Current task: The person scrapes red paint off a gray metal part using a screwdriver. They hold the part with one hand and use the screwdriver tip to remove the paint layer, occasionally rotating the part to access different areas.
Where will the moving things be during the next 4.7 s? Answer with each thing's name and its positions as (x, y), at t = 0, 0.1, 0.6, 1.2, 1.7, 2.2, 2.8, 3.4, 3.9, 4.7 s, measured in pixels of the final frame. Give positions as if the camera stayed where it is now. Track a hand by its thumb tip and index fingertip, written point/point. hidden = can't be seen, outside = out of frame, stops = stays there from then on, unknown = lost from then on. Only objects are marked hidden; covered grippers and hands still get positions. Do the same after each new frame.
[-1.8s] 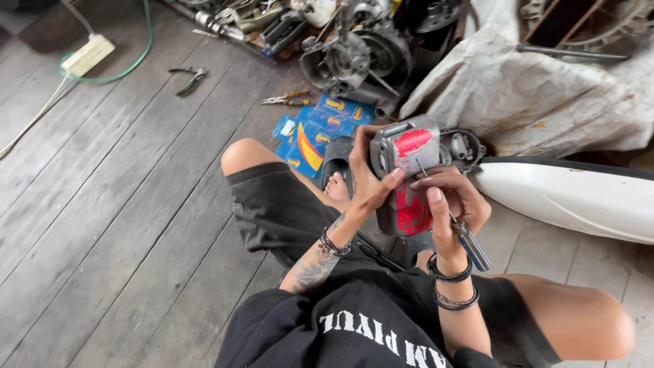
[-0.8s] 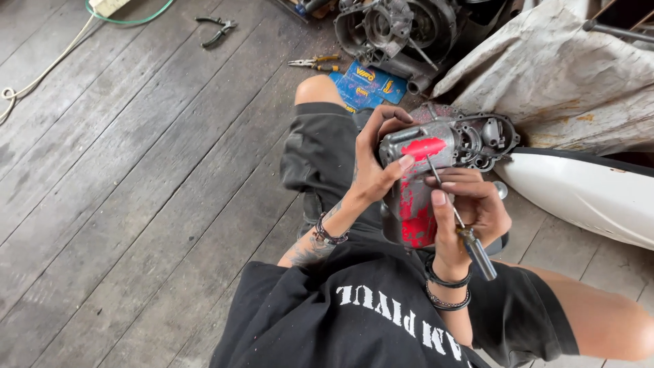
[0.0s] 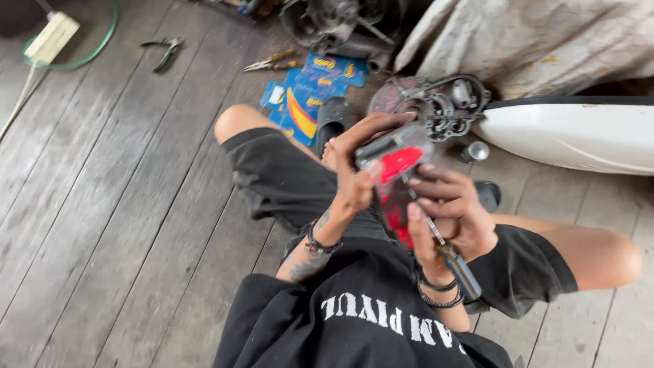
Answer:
gray metal cover with red paint: (396, 179) (405, 182) (424, 182) (428, 178) (456, 188) (452, 168) (494, 57) (536, 15) (493, 17) (470, 16)
screwdriver with blue handle: (441, 243) (446, 250) (467, 254) (480, 235) (492, 275) (512, 240) hidden hidden (609, 40) (598, 14)
left hand: (380, 169)/(408, 118) (388, 164)/(420, 124) (411, 176)/(433, 135) (418, 156)/(437, 131) (446, 175)/(467, 143) (442, 149)/(462, 114) (488, 4)/(515, 1) outside outside outside
right hand: (408, 201)/(419, 207) (419, 201)/(423, 212) (444, 211)/(447, 221) (452, 193)/(458, 203) (476, 231)/(486, 250) (484, 201)/(489, 216) (529, 179)/(511, 169) outside/(587, 208) (586, 7)/(557, 16) outside

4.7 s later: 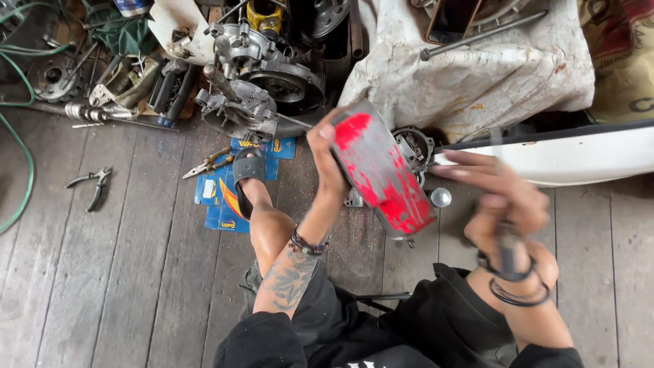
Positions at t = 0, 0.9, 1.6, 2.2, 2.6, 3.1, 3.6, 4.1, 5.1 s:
gray metal cover with red paint: (379, 171) (352, 196) (411, 210) (471, 200) (478, 192) (427, 169) (358, 148) (356, 156) (390, 148)
screwdriver with blue handle: (505, 220) (599, 244) (465, 232) (518, 235) (523, 231) (487, 210) (499, 197) (423, 206) (420, 218)
left hand: (329, 127)/(358, 115) (295, 138)/(331, 144) (349, 183)/(357, 154) (235, 306)/(228, 310) (214, 237)/(204, 234) (393, 158)/(384, 92) (312, 113)/(362, 94) (323, 140)/(314, 101) (349, 125)/(364, 123)
right hand: (499, 195)/(457, 177) (580, 228)/(586, 226) (434, 208)/(440, 230) (497, 204)/(501, 232) (504, 197)/(506, 227) (461, 170)/(465, 208) (489, 165)/(470, 143) (382, 174)/(382, 170) (400, 181)/(409, 193)

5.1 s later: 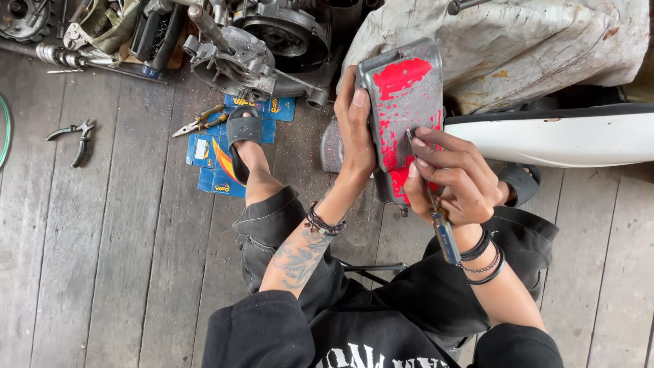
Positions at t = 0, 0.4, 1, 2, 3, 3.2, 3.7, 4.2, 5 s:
gray metal cover with red paint: (406, 121) (407, 120) (409, 122) (393, 121) (390, 119) (411, 133) (412, 130) (414, 130) (412, 137)
left hand: (360, 90)/(377, 88) (363, 89)/(380, 82) (368, 91)/(377, 92) (352, 95)/(377, 67) (348, 93)/(369, 67) (382, 107)/(384, 81) (381, 105)/(385, 83) (388, 105)/(383, 95) (389, 105)/(386, 96)
right hand: (415, 161)/(423, 175) (419, 156)/(425, 172) (418, 153)/(422, 172) (407, 166)/(408, 176) (403, 162)/(403, 170) (422, 153)/(423, 159) (408, 165)/(410, 171) (418, 157)/(422, 170) (412, 166)/(424, 179)

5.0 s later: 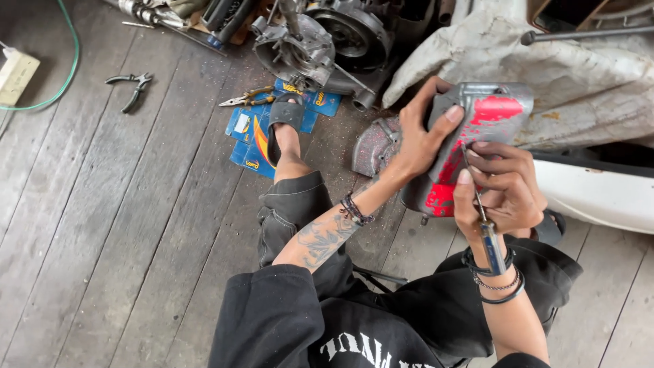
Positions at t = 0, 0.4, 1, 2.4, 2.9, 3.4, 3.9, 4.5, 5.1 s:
gray metal cover with red paint: (470, 145) (467, 144) (444, 140) (370, 130) (359, 130) (351, 125) (345, 123) (373, 117) (326, 123)
screwdriver with blue handle: (483, 217) (488, 213) (461, 212) (403, 214) (389, 223) (383, 232) (377, 224) (412, 208) (469, 184)
left hand: (458, 109)/(453, 102) (460, 110)/(453, 101) (443, 103)/(437, 92) (321, 111)/(349, 102) (303, 124)/(340, 95) (290, 109)/(319, 99) (289, 96)/(307, 101) (346, 113)/(335, 64) (281, 121)/(281, 68)
right hand: (470, 168)/(477, 184) (470, 162)/(476, 175) (443, 169)/(453, 175) (370, 176)/(379, 182) (357, 182)/(366, 192) (347, 189)/(365, 199) (346, 184)/(358, 191) (383, 166)/(397, 168) (431, 144)/(441, 142)

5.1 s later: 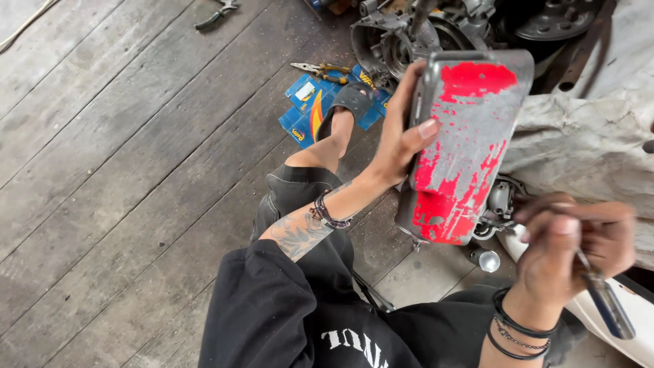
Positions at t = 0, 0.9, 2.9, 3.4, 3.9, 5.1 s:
gray metal cover with red paint: (466, 146) (498, 158) (572, 238) (544, 198) (549, 216) (534, 171)
screwdriver with blue handle: (588, 271) hidden (606, 274) (590, 246) (587, 278) (528, 262)
left hand: (431, 126)/(440, 71) (476, 108)/(498, 97) (612, 180)/(620, 179) (554, 163)/(554, 139) (572, 191)/(566, 147) (522, 154)/(517, 111)
right hand: (568, 216)/(566, 215) (484, 245)/(491, 256) (609, 286)/(623, 298) (592, 264)/(574, 232) (574, 268)/(572, 246) (530, 220)/(530, 212)

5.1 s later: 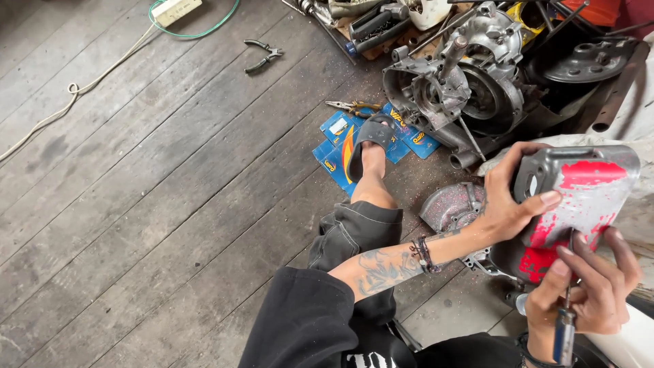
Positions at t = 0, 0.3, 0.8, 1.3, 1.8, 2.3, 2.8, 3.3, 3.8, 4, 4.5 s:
gray metal cover with red paint: (568, 211) (570, 217) (545, 204) (553, 216) (547, 223) (541, 208) (545, 210) (538, 217) (534, 217) (531, 222) (523, 209)
screwdriver with blue handle: (567, 302) (594, 308) (604, 281) outside (610, 254) (591, 266) (590, 261) (584, 263) (563, 266) (563, 276) (566, 278)
left hand: (555, 194)/(548, 154) (560, 204)/(558, 156) (523, 182)/(539, 142) (540, 176)/(551, 154) (542, 177)/(558, 164) (520, 157)/(541, 151) (527, 167)/(525, 158) (548, 181)/(530, 163) (528, 189)/(546, 158) (526, 190)/(546, 165) (520, 171)/(546, 142)
right hand: (567, 259)/(567, 251) (593, 265)/(598, 258) (597, 214)/(602, 225) outside/(637, 248) (638, 267)/(594, 246) (586, 251)/(603, 194) (565, 236)/(590, 191) (560, 241)/(586, 199) (545, 244)/(562, 202) (542, 249)/(556, 212) (552, 226)/(554, 232)

